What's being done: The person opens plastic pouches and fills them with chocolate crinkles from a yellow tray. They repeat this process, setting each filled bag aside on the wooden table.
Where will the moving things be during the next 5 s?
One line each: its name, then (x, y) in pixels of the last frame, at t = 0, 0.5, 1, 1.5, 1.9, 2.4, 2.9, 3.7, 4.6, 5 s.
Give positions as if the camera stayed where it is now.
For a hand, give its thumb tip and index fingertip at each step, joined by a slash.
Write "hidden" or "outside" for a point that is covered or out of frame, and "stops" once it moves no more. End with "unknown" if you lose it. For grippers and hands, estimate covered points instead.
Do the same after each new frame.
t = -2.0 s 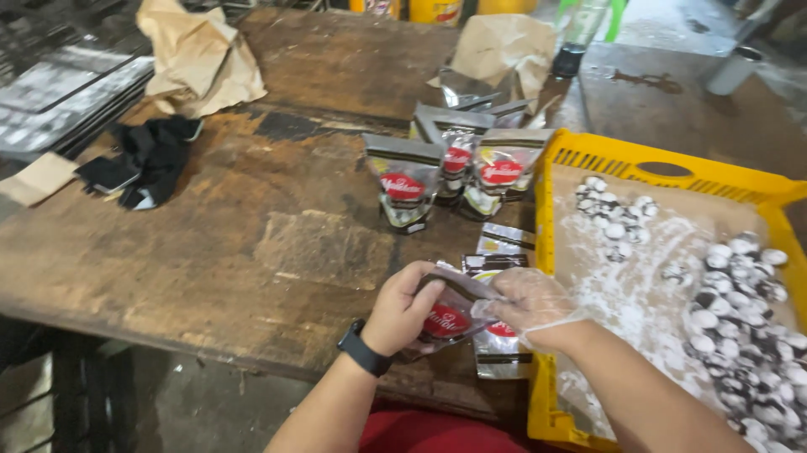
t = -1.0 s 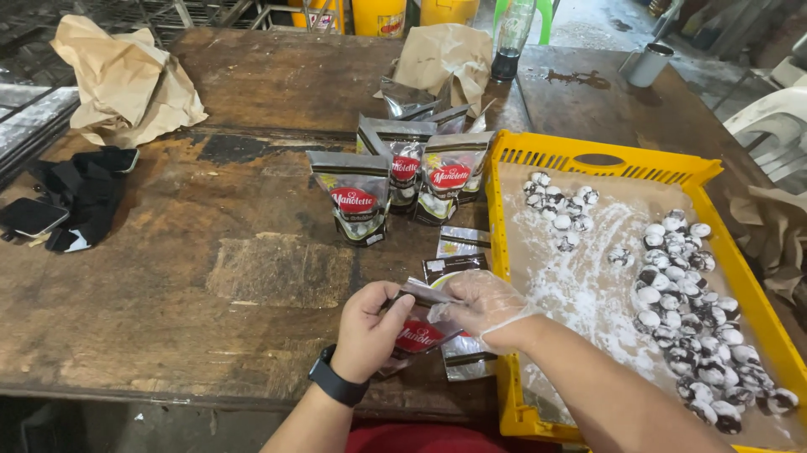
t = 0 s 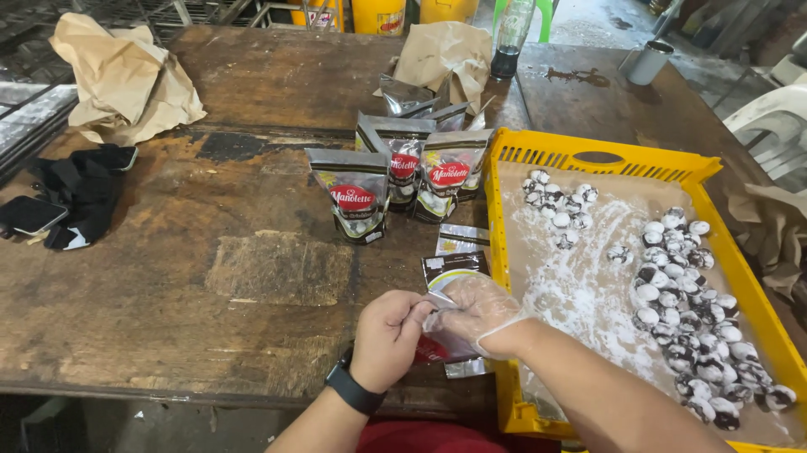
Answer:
filled Manolette pouch: (432, 335) (437, 337) (426, 305) (429, 222) (421, 189) (409, 177) stops
empty Manolette pouch: (459, 296) (459, 296) (459, 296) (459, 296) (459, 296) (459, 296) (493, 307) (562, 224) (503, 249) (503, 254)
filled Manolette pouch: (352, 195) (352, 195) (352, 195) (352, 195) (352, 195) (346, 172) stops
left hand: (427, 307)/(427, 306) (422, 304)/(425, 305) (389, 273)/(397, 277) (376, 190)/(387, 190) (410, 231)/(373, 216) (401, 213)/(329, 193) (473, 307)/(449, 240) (465, 297)/(456, 252) (454, 291)/(454, 268) (446, 284)/(452, 284)
right hand: (432, 324)/(430, 320) (431, 320)/(424, 316) (440, 312)/(445, 304) (484, 249)/(486, 250) (483, 254)/(492, 239) (477, 264)/(486, 250) (483, 268)/(494, 251) (482, 250)/(489, 244) (455, 265)/(450, 255) (456, 267)/(447, 261)

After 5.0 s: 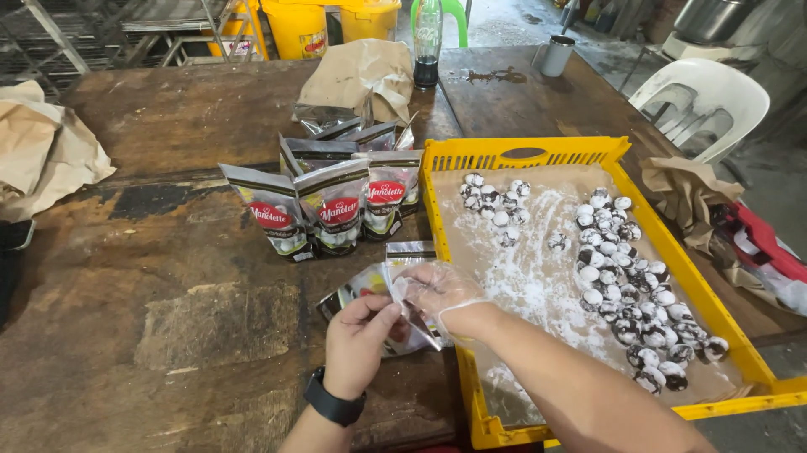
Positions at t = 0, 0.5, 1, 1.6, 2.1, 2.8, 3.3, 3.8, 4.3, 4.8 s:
empty Manolette pouch: (385, 312) (399, 334) (406, 341) (419, 350) (421, 348) (423, 346) (422, 343) (422, 345) (424, 344) (417, 340)
right hand: (402, 288)/(392, 283) (396, 308)/(384, 289) (405, 310)/(379, 278) (402, 288)/(393, 286) (403, 305)/(397, 292) (407, 289)/(393, 287) (404, 291)/(396, 288) (401, 305)/(393, 295) stops

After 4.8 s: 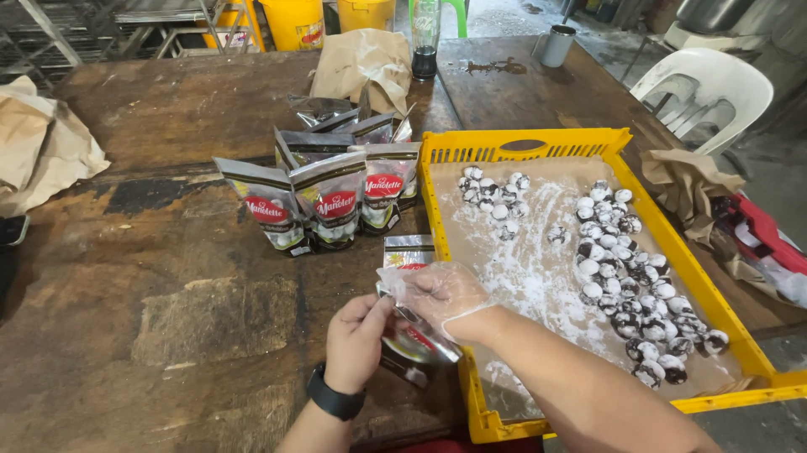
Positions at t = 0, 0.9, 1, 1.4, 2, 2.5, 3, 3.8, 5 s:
empty Manolette pouch: (414, 337) (384, 320) (382, 319) (383, 325) (405, 345) (405, 346) (407, 344) (406, 352) (386, 342)
left hand: (387, 303)/(396, 310) (406, 317)/(400, 299) (406, 320)/(399, 299) (404, 322)/(397, 294) (400, 321)/(397, 311) (405, 317)/(398, 310) (395, 309)/(400, 311) (388, 307)/(389, 312) (380, 341)/(384, 337)
right hand: (402, 298)/(395, 294) (401, 294)/(392, 287) (400, 294)/(392, 287) (399, 292)/(398, 295) (407, 291)/(405, 287) (404, 300)/(401, 294) (404, 294)/(401, 292) (400, 306)/(395, 296) (392, 297)/(407, 312)

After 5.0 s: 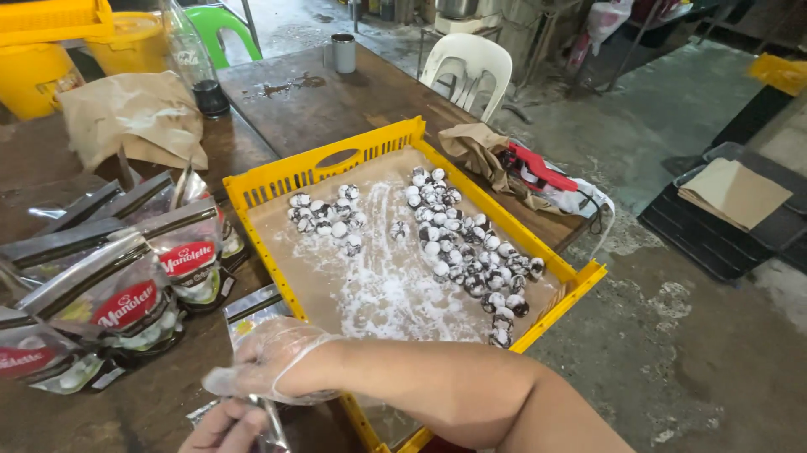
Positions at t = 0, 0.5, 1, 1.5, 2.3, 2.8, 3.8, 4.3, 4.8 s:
empty Manolette pouch: (252, 425) (280, 428) (275, 436) (283, 437) (291, 438) (290, 439) (170, 386) (178, 389) (182, 398)
left hand: (259, 419)/(261, 413) (233, 409)/(245, 401) (249, 407)/(249, 409) (247, 425)/(256, 392) (231, 430)/(237, 398) (226, 424)/(244, 383) (269, 408)/(221, 391) (270, 399)/(239, 391) (261, 399)/(253, 393)
right hand: (212, 388)/(250, 388) (247, 381)/(241, 368) (252, 377)/(245, 369) (243, 416)/(243, 400) (234, 413)/(240, 404) (238, 412)/(237, 399) (246, 387)/(243, 376) (248, 392)/(248, 378) (253, 389)/(261, 376)

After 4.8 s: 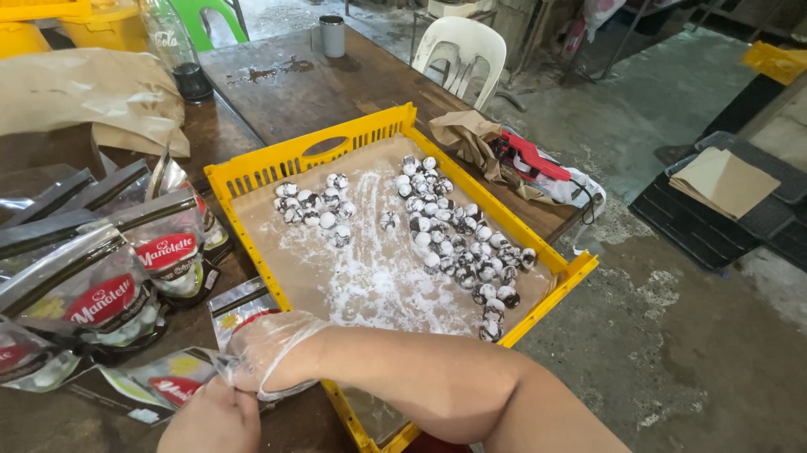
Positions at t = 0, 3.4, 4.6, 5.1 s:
empty Manolette pouch: (158, 388) (162, 365) (143, 355) (149, 358)
right hand: (230, 380)/(240, 366) (230, 303)/(236, 303) (229, 327)/(231, 326) (236, 331)/(216, 320)

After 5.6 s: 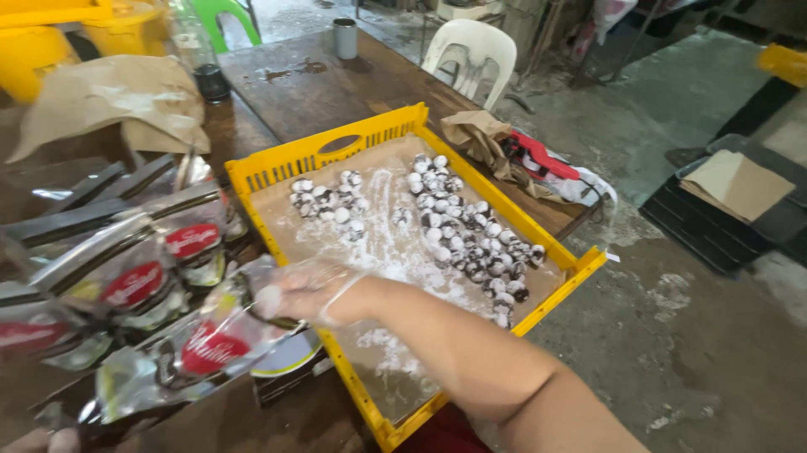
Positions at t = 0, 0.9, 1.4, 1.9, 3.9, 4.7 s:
empty Manolette pouch: (189, 352) (277, 320) (308, 316) (321, 319) outside (285, 348)
bunch of chocolate crinkles: (330, 203) (330, 203) (330, 203) (330, 203) (398, 250) (412, 298)
right hand: (271, 309)/(265, 313) (378, 263)/(367, 254) (379, 320)/(378, 302) (333, 347)/(313, 328) (391, 256)/(388, 230) (437, 306)/(415, 292)

